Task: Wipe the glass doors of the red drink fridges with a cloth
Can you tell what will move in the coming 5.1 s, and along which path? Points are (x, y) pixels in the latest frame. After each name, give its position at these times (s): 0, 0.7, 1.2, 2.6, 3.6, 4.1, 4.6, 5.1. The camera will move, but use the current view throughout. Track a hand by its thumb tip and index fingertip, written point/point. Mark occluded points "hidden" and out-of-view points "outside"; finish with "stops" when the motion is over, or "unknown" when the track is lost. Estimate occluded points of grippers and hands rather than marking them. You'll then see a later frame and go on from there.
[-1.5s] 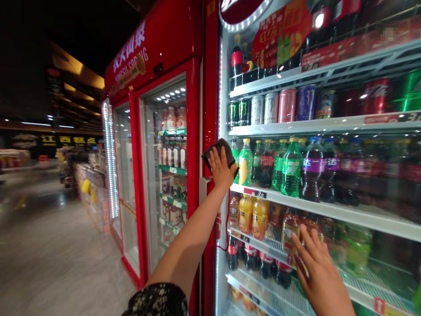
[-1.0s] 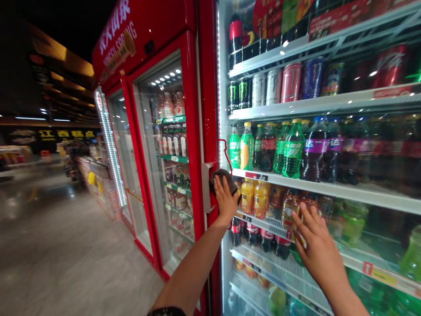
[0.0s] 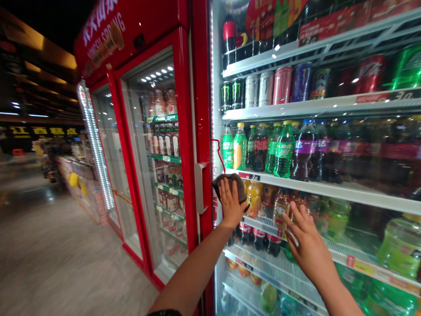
dark gray cleaning cloth: (230, 190) (238, 195) (259, 190) (291, 187) (375, 207) (399, 174) (413, 183) (402, 212)
left hand: (244, 197)/(233, 179) (244, 211)/(248, 195) (267, 212)/(274, 191) (309, 209)/(312, 181) (392, 242)/outside outside outside (416, 245)/outside
right hand: (290, 231)/(280, 214) (293, 237)/(282, 218) (314, 248)/(300, 228) outside/(400, 254) outside outside outside outside

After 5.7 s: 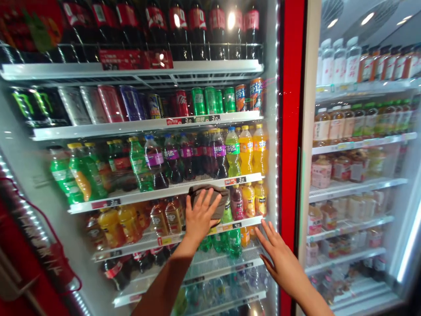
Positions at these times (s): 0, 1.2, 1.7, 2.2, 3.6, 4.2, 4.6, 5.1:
dark gray cleaning cloth: (208, 204) (244, 201) (256, 208) (276, 200) (272, 196) (249, 199) (253, 221) (246, 225)
left hand: (217, 219)/(220, 195) (251, 216)/(258, 195) (261, 221)/(274, 205) (278, 215)/(295, 200) (274, 212)/(286, 192) (260, 211)/(260, 189) (259, 237)/(266, 217) (254, 234)/(259, 220)
right hand: (266, 252)/(255, 228) (286, 227)/(280, 207) (291, 230)/(283, 210) (305, 230)/(291, 220) (323, 231)/(315, 216) (309, 228)/(306, 210) (291, 233)/(286, 213) (281, 241)/(277, 222)

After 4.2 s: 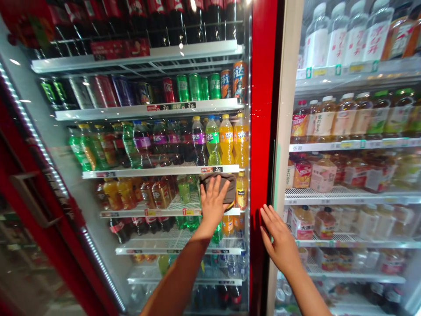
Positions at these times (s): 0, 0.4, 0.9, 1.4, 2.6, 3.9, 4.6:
dark gray cleaning cloth: (218, 190) (221, 212) (213, 214) (190, 218) (169, 216) (150, 215) (140, 209)
left hand: (229, 203)/(228, 182) (225, 227)/(233, 210) (219, 224)/(224, 211) (203, 228)/(199, 209) (184, 220)/(174, 205) (164, 225)/(158, 204) (151, 218)/(144, 199)
right hand: (264, 228)/(261, 209) (246, 229)/(242, 209) (235, 234)/(231, 215) (221, 232)/(217, 213) (203, 226)/(194, 209) (181, 226)/(181, 208) (166, 232)/(165, 217)

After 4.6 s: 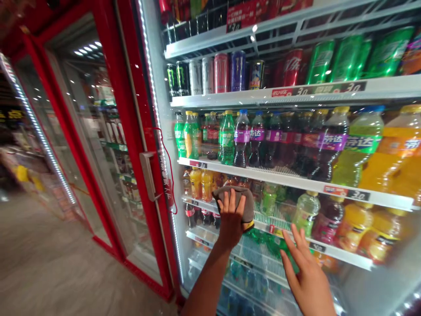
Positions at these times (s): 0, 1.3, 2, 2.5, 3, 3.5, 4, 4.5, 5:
dark gray cleaning cloth: (235, 205) (196, 193) (181, 195) (169, 198) (138, 186) (144, 170) (153, 194) (156, 207) (159, 188)
left hand: (243, 218)/(242, 197) (209, 199)/(198, 182) (193, 200)/(181, 184) (177, 201)/(166, 188) (143, 194)/(133, 177) (155, 175)/(143, 161) (155, 199)/(152, 189) (154, 215)/(154, 200) (161, 198)/(163, 181)
right hand: (283, 255)/(280, 232) (248, 238)/(248, 217) (220, 231)/(216, 211) (220, 233)/(216, 214) (208, 234)/(207, 213) (198, 230)/(197, 210) (211, 224)/(209, 208) stops

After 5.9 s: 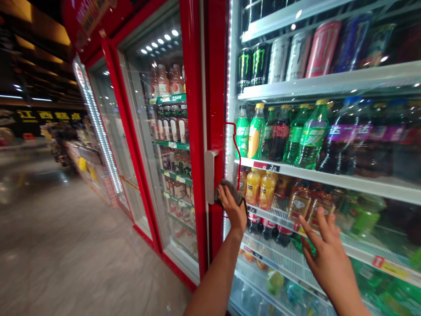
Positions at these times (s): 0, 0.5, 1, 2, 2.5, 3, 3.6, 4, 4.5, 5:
dark gray cleaning cloth: (230, 196) (237, 195) (235, 199) (240, 204) (268, 213) (281, 217) (302, 210) (302, 224) (324, 237) (351, 254)
left hand: (238, 199)/(225, 186) (247, 204)/(243, 186) (247, 204)/(235, 189) (252, 211)/(240, 195) (282, 225)/(276, 204) (297, 230)/(290, 208) (321, 226)/(311, 200) (316, 240)/(316, 216) (339, 255)/(343, 230) (365, 273)/(379, 249)
right hand: (305, 237)/(298, 215) (307, 237)/(299, 214) (306, 235)/(298, 213) (333, 268)/(328, 240) (374, 290)/(366, 254) outside/(413, 275) outside outside outside outside

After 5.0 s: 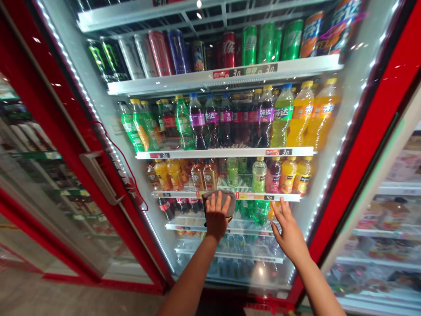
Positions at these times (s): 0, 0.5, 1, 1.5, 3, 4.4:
dark gray cleaning cloth: (219, 205) (236, 209) (258, 203) (272, 197) (300, 202) (330, 203)
left hand: (227, 213)/(230, 196) (243, 215)/(254, 204) (263, 209)/(280, 202) (275, 212)/(277, 186) (245, 204)/(256, 197) (246, 201)/(257, 195)
right hand: (273, 221)/(272, 202) (281, 225)/(281, 205) (294, 226)/(295, 206) (297, 224)/(293, 206) (289, 208)/(289, 193) (316, 201)/(337, 192)

